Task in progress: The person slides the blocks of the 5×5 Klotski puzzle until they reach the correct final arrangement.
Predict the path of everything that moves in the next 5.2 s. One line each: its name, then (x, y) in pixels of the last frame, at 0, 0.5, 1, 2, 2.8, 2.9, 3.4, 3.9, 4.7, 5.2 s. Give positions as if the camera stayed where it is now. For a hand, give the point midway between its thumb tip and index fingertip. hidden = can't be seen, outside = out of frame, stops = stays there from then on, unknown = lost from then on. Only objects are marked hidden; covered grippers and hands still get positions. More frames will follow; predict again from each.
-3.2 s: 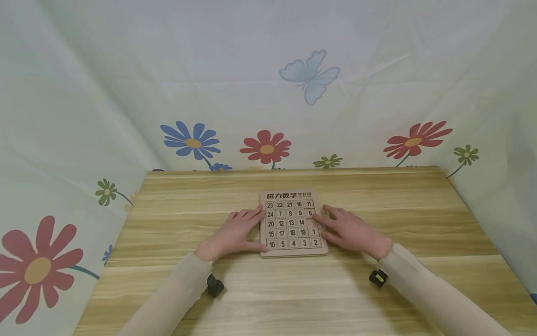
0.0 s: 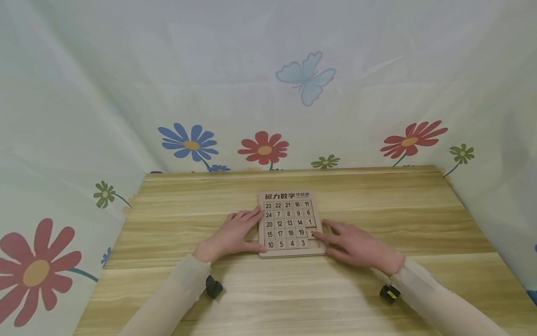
wooden number tile 3: (303, 243) (303, 243) (305, 243) (314, 242) (314, 242) (314, 242) hidden hidden hidden hidden
wooden number tile 4: (292, 244) (292, 244) (292, 244) (292, 244) (300, 244) (302, 244) (303, 243) (303, 243) (303, 243) hidden
wooden number tile 5: (281, 244) (281, 244) (281, 244) (281, 244) (281, 244) (281, 244) (281, 244) (283, 244) (293, 244) (292, 243)
right hand: (314, 240) (309, 242) (306, 249) (302, 252) (301, 253) (303, 253) (295, 251) (283, 254) (292, 252) (272, 254)

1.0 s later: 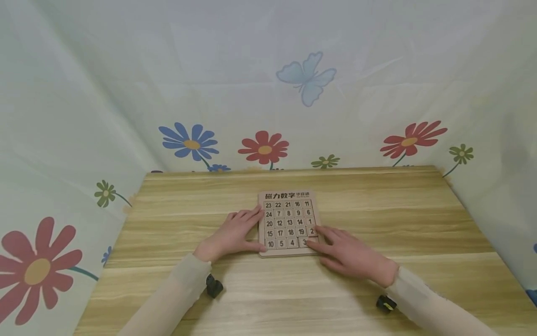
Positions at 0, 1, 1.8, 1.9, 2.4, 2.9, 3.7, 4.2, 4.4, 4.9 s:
wooden number tile 4: (292, 243) (292, 243) (300, 243) (302, 243) (303, 242) (303, 242) (303, 242) hidden hidden hidden
wooden number tile 5: (281, 244) (281, 244) (281, 244) (281, 244) (281, 244) (283, 243) (293, 243) stops
right hand: (306, 249) (302, 251) (301, 253) (303, 252) (295, 250) (283, 253) (292, 252) (273, 253) unknown

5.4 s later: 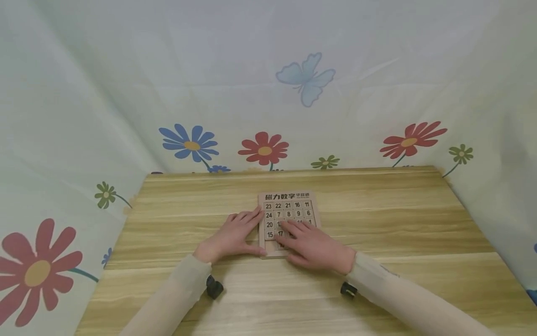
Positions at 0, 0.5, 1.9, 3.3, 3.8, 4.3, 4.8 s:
right hand: (274, 244) (270, 245) (270, 234) (269, 224) (269, 231) (269, 230) (267, 217)

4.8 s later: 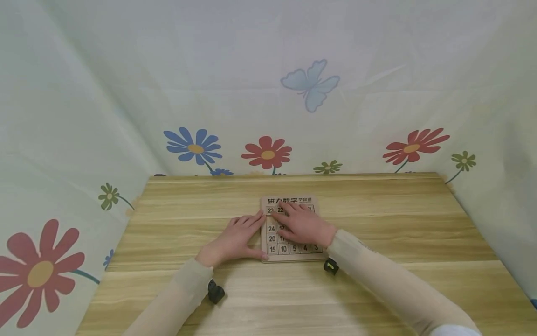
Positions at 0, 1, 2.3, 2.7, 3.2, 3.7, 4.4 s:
right hand: (269, 221) (275, 221) (269, 219) (279, 219) (287, 219) (279, 219) (291, 217)

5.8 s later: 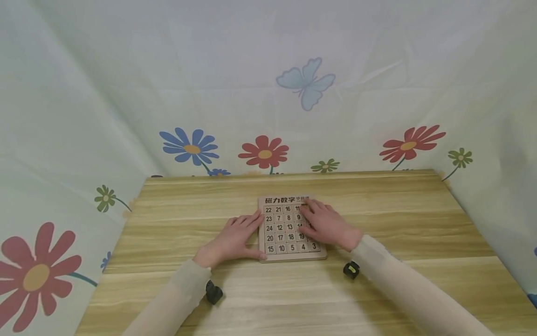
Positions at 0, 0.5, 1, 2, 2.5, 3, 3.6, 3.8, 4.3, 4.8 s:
right hand: (294, 216) (304, 224) (304, 218) (309, 235) (309, 229) (308, 228) (313, 245) (312, 244) (310, 235) (315, 249)

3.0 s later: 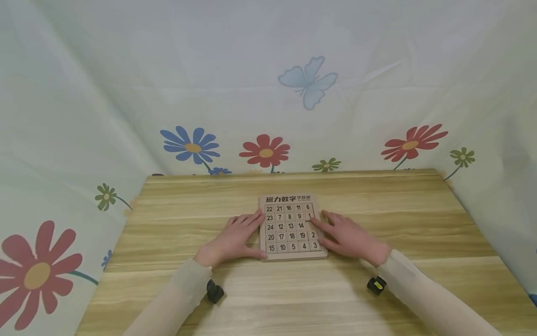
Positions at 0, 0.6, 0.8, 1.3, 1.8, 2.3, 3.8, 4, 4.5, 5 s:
wooden number tile 3: (315, 245) (315, 245) (315, 245) (315, 245) (316, 246) (314, 240) (313, 235) stops
right hand: (309, 227) (314, 244) (313, 243) (312, 234) (316, 249) (316, 248) (313, 253) (307, 253) (295, 257) (302, 255)

